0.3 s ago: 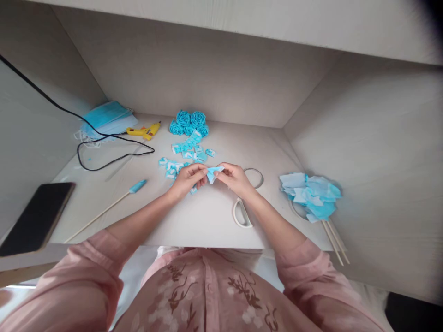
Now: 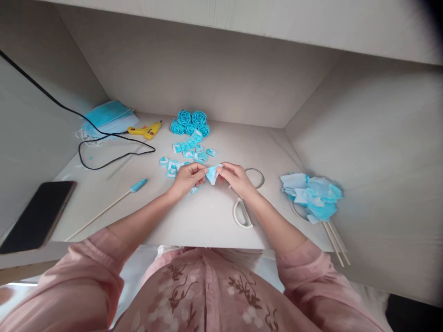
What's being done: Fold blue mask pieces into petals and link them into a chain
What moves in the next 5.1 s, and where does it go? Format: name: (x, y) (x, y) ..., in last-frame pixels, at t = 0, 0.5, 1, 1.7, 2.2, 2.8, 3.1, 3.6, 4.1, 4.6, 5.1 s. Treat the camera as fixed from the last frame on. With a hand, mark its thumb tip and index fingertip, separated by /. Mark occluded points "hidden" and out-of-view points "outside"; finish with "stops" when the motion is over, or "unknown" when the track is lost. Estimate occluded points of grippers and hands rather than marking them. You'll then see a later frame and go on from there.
folded blue mask piece: (213, 173) (214, 169) (212, 167) (212, 170) (215, 170) (212, 172) (208, 167) (209, 165) (211, 167) (210, 169) (212, 176)
left hand: (211, 170)/(205, 175) (210, 169)/(205, 180) (211, 169)/(205, 177) (210, 170)/(204, 177) (208, 167)/(205, 175) (214, 173)/(205, 177) (209, 168)/(203, 172) (211, 169)/(204, 174) (213, 171)/(205, 176) (213, 173)/(206, 177) (216, 178)/(208, 182)
right hand: (215, 169)/(219, 177) (215, 169)/(222, 177) (212, 173)/(218, 179) (211, 174)/(216, 179) (215, 171)/(219, 176) (214, 172)/(217, 176) (218, 172)/(210, 162) (212, 172)/(212, 173) (212, 173)/(211, 161) (211, 173)/(208, 171) (212, 173)/(212, 173)

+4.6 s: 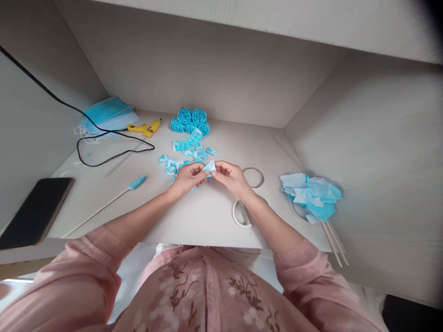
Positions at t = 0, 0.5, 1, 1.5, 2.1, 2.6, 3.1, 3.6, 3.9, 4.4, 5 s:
right hand: (211, 172)/(208, 169) (212, 172)/(211, 171) (216, 172)/(206, 172) (219, 162)/(211, 166) (213, 170)/(215, 173) (213, 170)/(212, 174) (215, 166)/(213, 171) (218, 166)/(216, 170) (215, 167)/(212, 170) (214, 170)/(218, 174) (214, 170)/(212, 160)

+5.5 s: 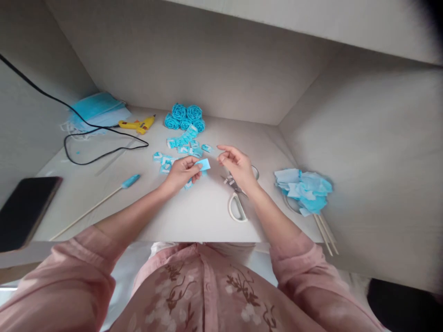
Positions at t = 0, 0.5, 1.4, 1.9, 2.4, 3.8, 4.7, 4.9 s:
folded blue mask piece: (203, 165) (204, 164) (204, 166) (204, 166) (209, 170) (208, 172) (211, 173) (211, 171)
left hand: (207, 166)/(200, 168) (204, 166)/(200, 167) (205, 167)/(201, 167) (208, 168)/(202, 169) (211, 171)/(206, 175) (209, 171)/(203, 176) (212, 176)/(205, 178) (208, 167)/(207, 173)
right hand: (220, 157)/(217, 149) (238, 177)/(233, 178) (235, 176)/(231, 177) (240, 172)/(236, 173) (217, 168)/(211, 167) (219, 168)/(210, 163) (213, 170)/(210, 159) (215, 168)/(212, 158)

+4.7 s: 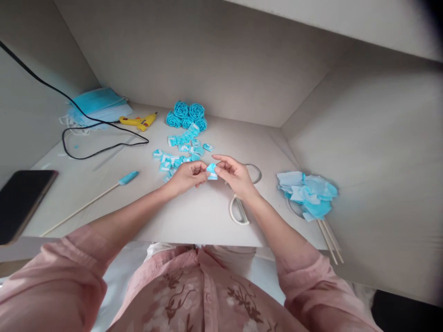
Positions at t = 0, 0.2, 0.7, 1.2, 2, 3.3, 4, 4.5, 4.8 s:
left hand: (212, 175)/(206, 177) (209, 166)/(208, 172) (209, 168)/(202, 173) (210, 169)/(203, 174) (209, 169)/(204, 175) (214, 174)/(209, 181) (214, 174)/(211, 181) (213, 169)/(209, 178) (212, 169)/(212, 175)
right hand: (215, 169)/(211, 158) (216, 167)/(213, 157) (239, 163)/(233, 160) (231, 178)/(229, 178) (233, 174)/(232, 176) (222, 171)/(216, 172) (221, 173)/(214, 174) (230, 162)/(225, 149) (216, 173)/(214, 156)

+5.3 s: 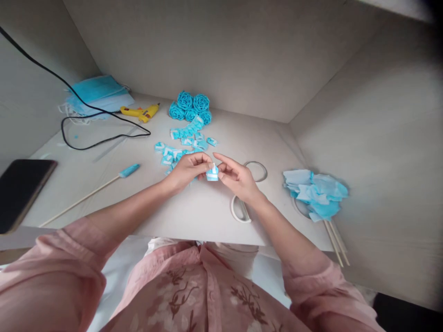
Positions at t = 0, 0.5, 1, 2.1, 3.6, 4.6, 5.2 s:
folded blue mask piece: (213, 172) (219, 167) (217, 166) (219, 167) (239, 147) (223, 155) hidden
white-handled scissors: (241, 205) (241, 205) (241, 205) (241, 205) (241, 205) (241, 205) (241, 192)
pile of loose blue petals: (176, 155) (176, 155) (176, 155) (176, 155) (176, 155) (188, 160) (206, 157)
left hand: (216, 165)/(210, 167) (221, 170)/(213, 170) (218, 170)/(209, 171) (218, 169)/(211, 172) (198, 146)/(200, 149) (176, 184)/(182, 154) (204, 179)/(209, 160)
right hand: (217, 173)/(212, 154) (221, 166)/(220, 149) (222, 164)/(222, 159) (227, 162)/(225, 163) (242, 153)/(245, 144) (253, 149)/(251, 135) (244, 198)/(239, 179)

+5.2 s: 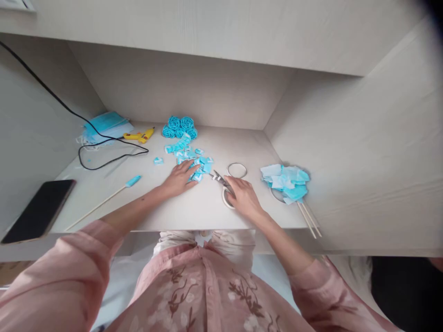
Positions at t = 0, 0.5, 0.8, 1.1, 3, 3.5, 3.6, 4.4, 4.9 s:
white-handled scissors: (226, 187) (234, 178) (235, 179) (247, 187) (243, 171) stops
chain of linked blue petals: (180, 145) (180, 145) (180, 145) (180, 145) (180, 145) (180, 145) (180, 145) (180, 145) (182, 136)
left hand: (196, 182)/(198, 166) (204, 177)/(204, 165) (216, 174)/(224, 169) (212, 171)/(220, 166) unknown
right hand: (230, 193)/(223, 178) (236, 182)/(233, 168) (235, 183)/(233, 168) (248, 191)/(247, 175) (244, 176)/(250, 169) (233, 157)/(234, 150) (231, 156)/(231, 152) (188, 140)/(190, 145) (188, 124)/(191, 127)

